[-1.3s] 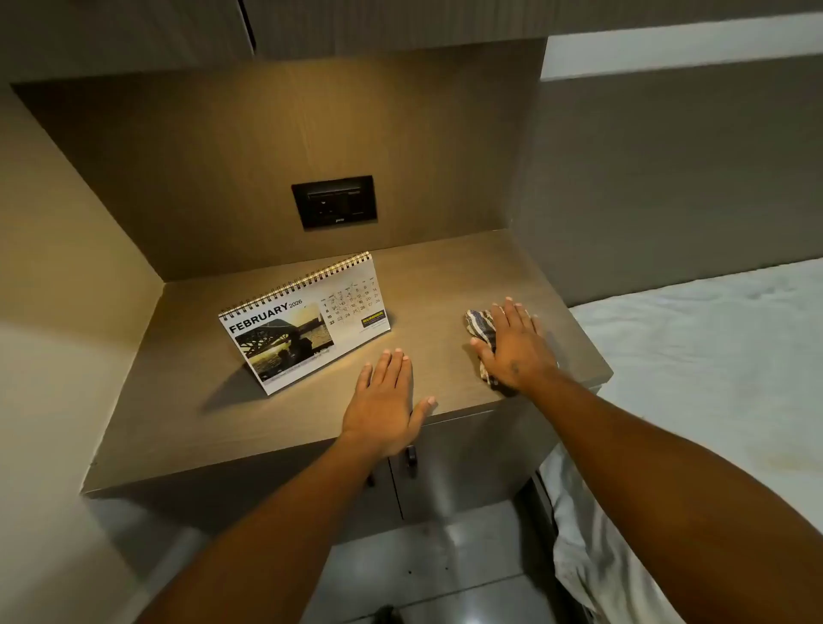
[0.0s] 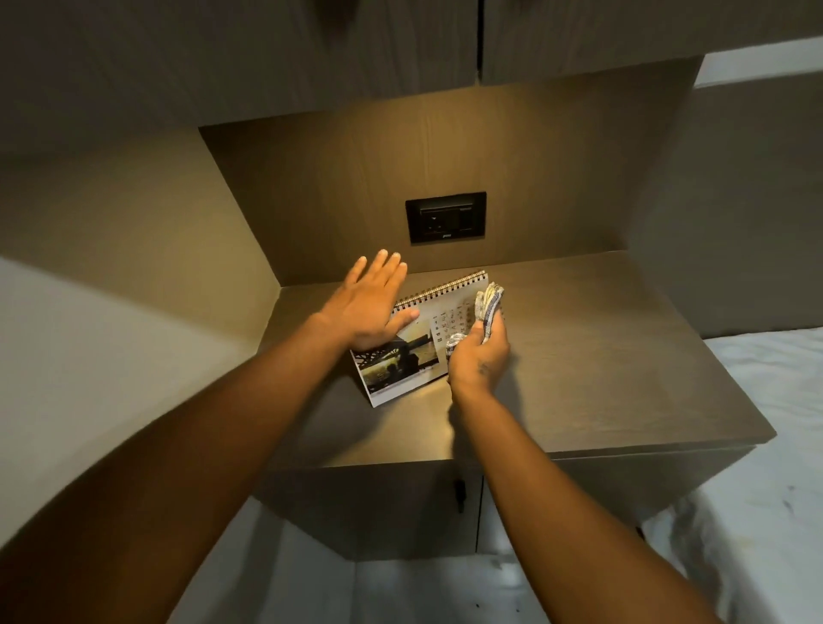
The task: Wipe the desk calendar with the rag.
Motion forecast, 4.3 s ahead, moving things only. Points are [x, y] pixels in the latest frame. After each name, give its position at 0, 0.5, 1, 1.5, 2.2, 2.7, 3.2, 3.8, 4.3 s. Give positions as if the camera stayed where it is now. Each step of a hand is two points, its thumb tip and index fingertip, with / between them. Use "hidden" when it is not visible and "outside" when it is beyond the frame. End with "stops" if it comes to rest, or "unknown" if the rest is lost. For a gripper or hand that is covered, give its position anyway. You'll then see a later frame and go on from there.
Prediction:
spiral-bound desk calendar: [424, 338] [413, 327] [411, 327] [412, 330] [412, 327] [410, 323] [411, 323] [409, 323] [426, 320]
blue and white plaid rag: [481, 316] [431, 324] [430, 327] [467, 307] [442, 318] [466, 297] [432, 317] [415, 327] [461, 306]
left hand: [416, 307]/[405, 261] [411, 306]/[413, 290] [409, 307]/[411, 290] [410, 310]/[414, 288] [408, 308]/[411, 288] [404, 306]/[408, 287] [404, 306]/[408, 281] [406, 306]/[405, 278] [419, 302]/[419, 271]
right hand: [482, 325]/[494, 307] [416, 340]/[428, 317] [414, 340]/[420, 323] [455, 316]/[457, 301] [430, 332]/[436, 315] [455, 305]/[455, 290] [419, 330]/[425, 309] [400, 340]/[412, 319] [442, 322]/[456, 301]

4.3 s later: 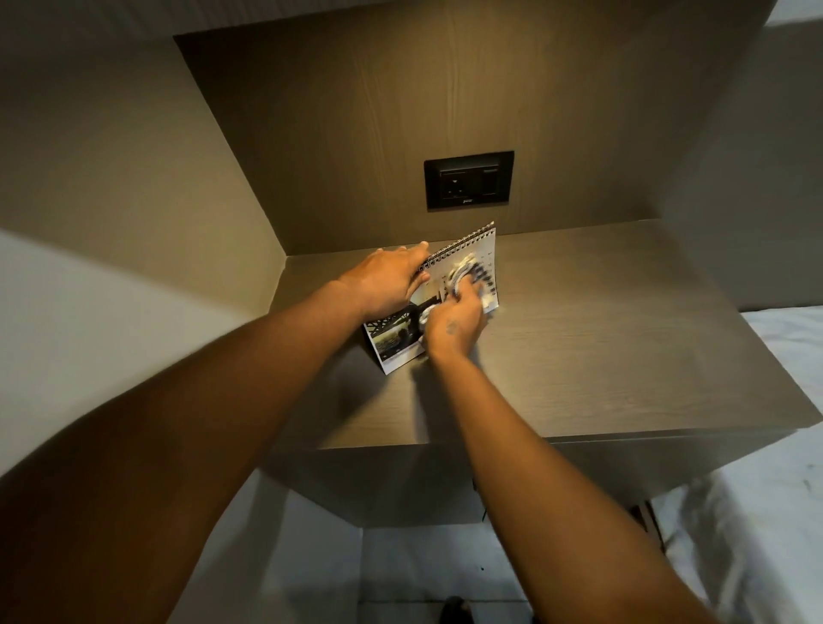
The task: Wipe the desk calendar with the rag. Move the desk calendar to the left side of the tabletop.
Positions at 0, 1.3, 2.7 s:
spiral-bound desk calendar: [432, 299] [408, 310] [289, 277]
blue and white plaid rag: [463, 283] [496, 369] [496, 369]
left hand: [423, 279]/[421, 246] [335, 270]/[339, 320] [309, 311]/[276, 298]
right hand: [447, 300]/[460, 278] [455, 216]/[471, 244] [420, 286]/[457, 265]

